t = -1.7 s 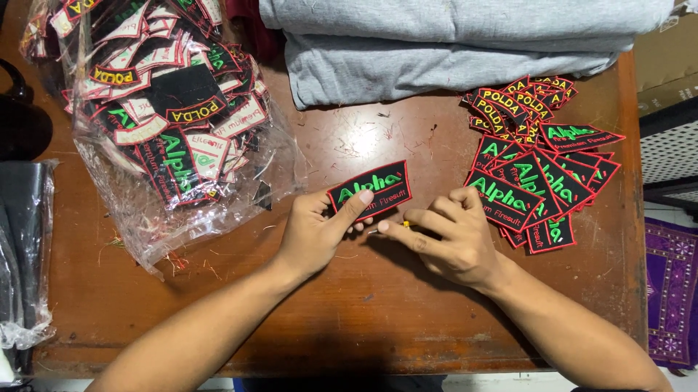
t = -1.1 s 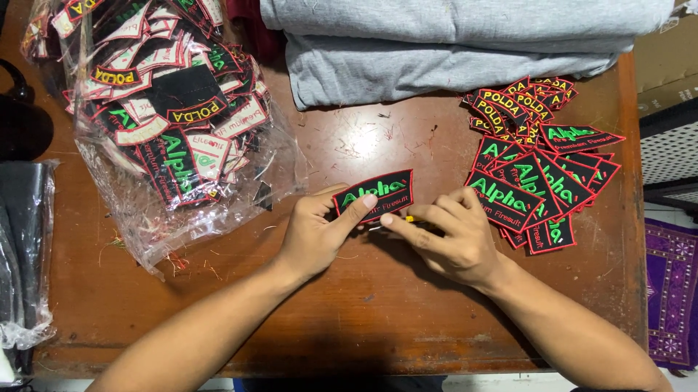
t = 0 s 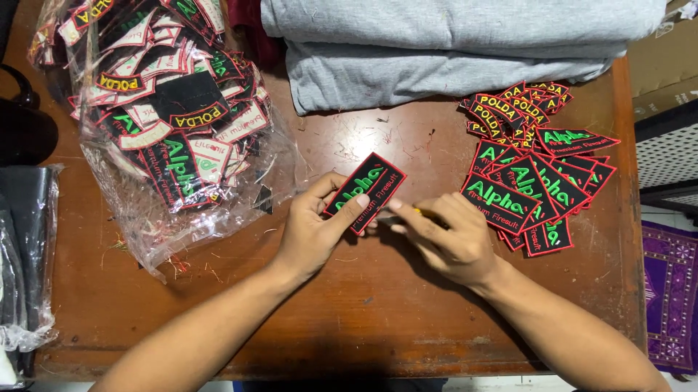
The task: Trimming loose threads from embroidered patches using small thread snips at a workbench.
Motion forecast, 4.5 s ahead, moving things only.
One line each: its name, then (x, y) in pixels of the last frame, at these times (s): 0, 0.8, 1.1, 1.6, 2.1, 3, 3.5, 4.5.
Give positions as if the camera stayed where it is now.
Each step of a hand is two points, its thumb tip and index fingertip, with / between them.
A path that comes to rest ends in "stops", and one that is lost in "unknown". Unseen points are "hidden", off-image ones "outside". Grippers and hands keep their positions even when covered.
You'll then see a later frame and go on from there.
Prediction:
yellow and black thread snips: (412, 213) (405, 207) (404, 207) (404, 207) (401, 211) (399, 211) (398, 212) (422, 204)
left hand: (366, 199)/(367, 194) (376, 199)/(378, 204) (379, 200)/(381, 205) (379, 203)/(383, 202) (379, 209)/(383, 216) (376, 207)/(380, 215) (377, 209)/(381, 218) (363, 196)/(375, 200)
right hand: (401, 225)/(395, 207) (405, 216)/(400, 196) (406, 216)/(402, 195) (407, 216)/(404, 196) (408, 217)/(399, 200) (410, 219)/(398, 202) (406, 219)/(397, 202) (429, 215)/(427, 195)

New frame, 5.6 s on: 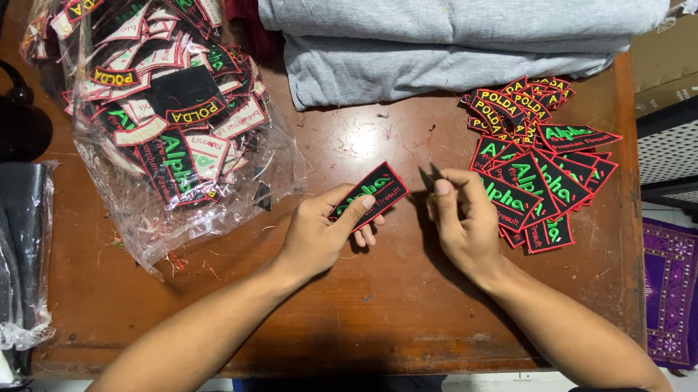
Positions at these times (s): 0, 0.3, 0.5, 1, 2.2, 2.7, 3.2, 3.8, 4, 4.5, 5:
yellow and black thread snips: (435, 184) (439, 204) (447, 203) (438, 206) (451, 191) (450, 192) (450, 191) (455, 186) (446, 196) (466, 199) (457, 198)
black and green Alpha patch: (370, 197) (377, 213) (374, 208) (376, 208) (389, 183) (390, 184) (390, 184) (393, 193) (389, 201) (384, 201) (383, 203)
left hand: (371, 200)/(384, 205) (385, 216)/(396, 222) (377, 210)/(388, 216) (379, 212)/(388, 218) (346, 177)/(364, 189) (310, 169)/(350, 176) (342, 181)/(360, 185) (352, 185)/(365, 187) (358, 192)/(368, 195) (349, 178)/(362, 195) (348, 178)/(363, 196)
right hand: (443, 185)/(431, 180) (404, 207)/(408, 182) (418, 197)/(422, 206) (405, 212)/(411, 205) (422, 192)/(428, 210) (428, 191)/(434, 216) (427, 191)/(432, 213) (427, 187)/(428, 189) (418, 196)/(425, 212) (432, 190)/(439, 223) (421, 192)/(421, 194)

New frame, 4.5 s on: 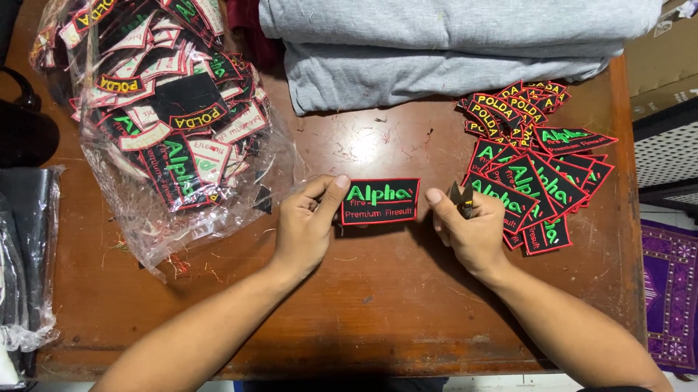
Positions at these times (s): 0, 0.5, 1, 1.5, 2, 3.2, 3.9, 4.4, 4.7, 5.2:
yellow and black thread snips: (462, 200) (454, 199) (462, 188) (466, 193) (460, 200) (606, 165) (430, 241) (416, 245) (423, 242) (423, 242)
black and green Alpha patch: (381, 201) (380, 203) (387, 193) (391, 188) (386, 196) (527, 169) (524, 174) stops
left hand: (347, 180)/(359, 196) (346, 180)/(360, 197) (375, 208)/(373, 191) (374, 213)/(364, 176) (352, 189)/(361, 203) (386, 238)/(384, 239) (277, 235)/(261, 241) (199, 180)/(186, 145) (206, 181)/(187, 147) (212, 197)/(194, 152)
right hand: (430, 191)/(436, 224) (418, 194)/(418, 196) (428, 185)/(424, 190) (435, 184)/(430, 190) (429, 191)/(425, 200) (568, 164)/(584, 192) (413, 237)/(410, 231) (400, 247)/(402, 245) (410, 242)/(414, 242) (410, 240)/(421, 244)

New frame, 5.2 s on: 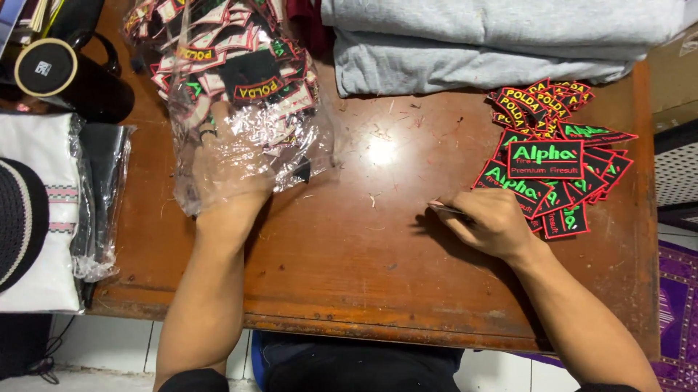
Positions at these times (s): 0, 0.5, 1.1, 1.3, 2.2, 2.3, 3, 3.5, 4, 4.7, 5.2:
yellow and black thread snips: (448, 211) (450, 213) (447, 217) (446, 216) (471, 205) (485, 193) (480, 178) (477, 181) stops
black and green Alpha patch: hidden (323, 148) (369, 191) (357, 188) (450, 138) (443, 166) (438, 173) (434, 177) stops
clear plastic bag of patches: (238, 93) (238, 93) (238, 93) (238, 93) (290, 91) (295, 92) (279, 80) (279, 80) (270, 80) stops
left hand: (264, 156)/(253, 115) (315, 146)/(321, 131) (369, 202)/(383, 176) (353, 204)/(391, 164) (442, 149)/(470, 87) (432, 182)/(463, 153) (411, 183)/(385, 141) (363, 168)/(346, 118) (340, 146)/(334, 120) (358, 144)/(323, 85) (338, 149)/(320, 88)
right hand: (436, 209)/(446, 214) (436, 207)/(437, 209) (436, 217)/(440, 217) (436, 215)/(438, 215) (453, 199)/(455, 202) (465, 184)/(462, 179) (454, 182)/(457, 188) (450, 184)/(453, 187) (447, 186)/(454, 197) (448, 184)/(454, 195) (449, 185)/(451, 190)

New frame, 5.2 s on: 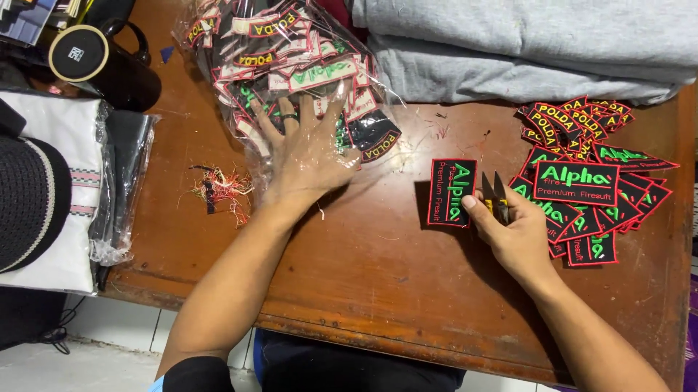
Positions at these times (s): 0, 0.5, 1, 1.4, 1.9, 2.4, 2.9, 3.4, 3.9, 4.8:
yellow and black thread snips: (495, 198) (499, 196) (500, 195) (498, 195) (499, 195) (507, 189) (505, 190) (505, 194) (507, 193) (501, 199)
black and green Alpha patch: (452, 193) (455, 191) (455, 190) (455, 190) (455, 190) (461, 187) (458, 189) (458, 192) (460, 188) (442, 207)
clear plastic bag of patches: (292, 85) (290, 80) (300, 87) (304, 87) (304, 100) (304, 100) (304, 100) (305, 92) (302, 101) (302, 101)
black and yellow POLDA patch: (375, 136) (375, 136) (375, 136) (375, 136) (386, 178) (394, 210) (395, 192) hidden hidden hidden
black and green Alpha patch: hidden hidden hidden hidden (338, 213) (345, 209) (386, 207) (303, 105) (329, 90) (329, 90)
left hand: (357, 154)/(343, 91) (313, 127)/(322, 80) (345, 145)/(359, 99) (357, 168)/(370, 117) (400, 232)/(417, 205) (374, 235)/(398, 189) (389, 208)/(385, 184) (338, 143)/(297, 109) (404, 192)/(417, 184) (439, 200)/(446, 192)
right hand: (470, 200)/(472, 205) (474, 198)/(476, 205) (474, 198)/(477, 204) (472, 198)/(475, 204) (472, 197)/(475, 204) (480, 190)/(484, 195) (479, 192)/(481, 199) (477, 194)/(480, 201) (485, 192)/(487, 205) (477, 194)/(477, 210)

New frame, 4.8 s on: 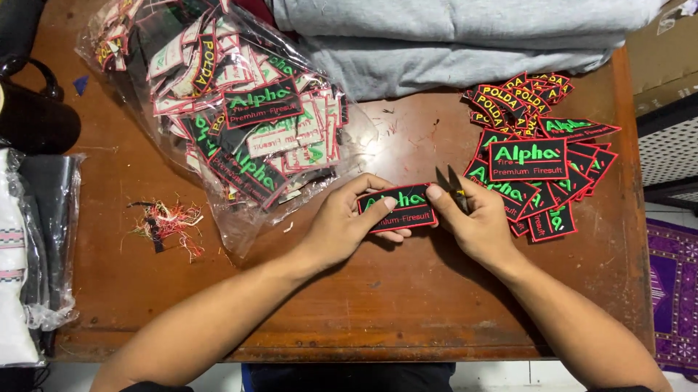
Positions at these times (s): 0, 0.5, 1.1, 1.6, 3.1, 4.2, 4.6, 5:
yellow and black thread snips: (455, 191) (455, 191) (449, 199) (490, 183) (448, 230) (445, 210) (438, 214) (444, 212)
black and green Alpha patch: (398, 208) (388, 198) (392, 209) (395, 229) (383, 233) (389, 252) (394, 263) (381, 235)
left hand: (392, 203)/(400, 192) (398, 212)/(394, 187) (394, 209)/(392, 210) (397, 224)/(396, 232) (385, 220)/(402, 224) (397, 251)/(408, 199) (387, 260)/(402, 196) (387, 234)/(393, 215)
right hand: (432, 189)/(433, 204) (424, 200)/(428, 189) (418, 210)/(428, 206) (457, 174)/(450, 176) (410, 228)/(404, 220) (417, 211)/(407, 212) (403, 223)/(398, 221) (408, 216)/(406, 216)

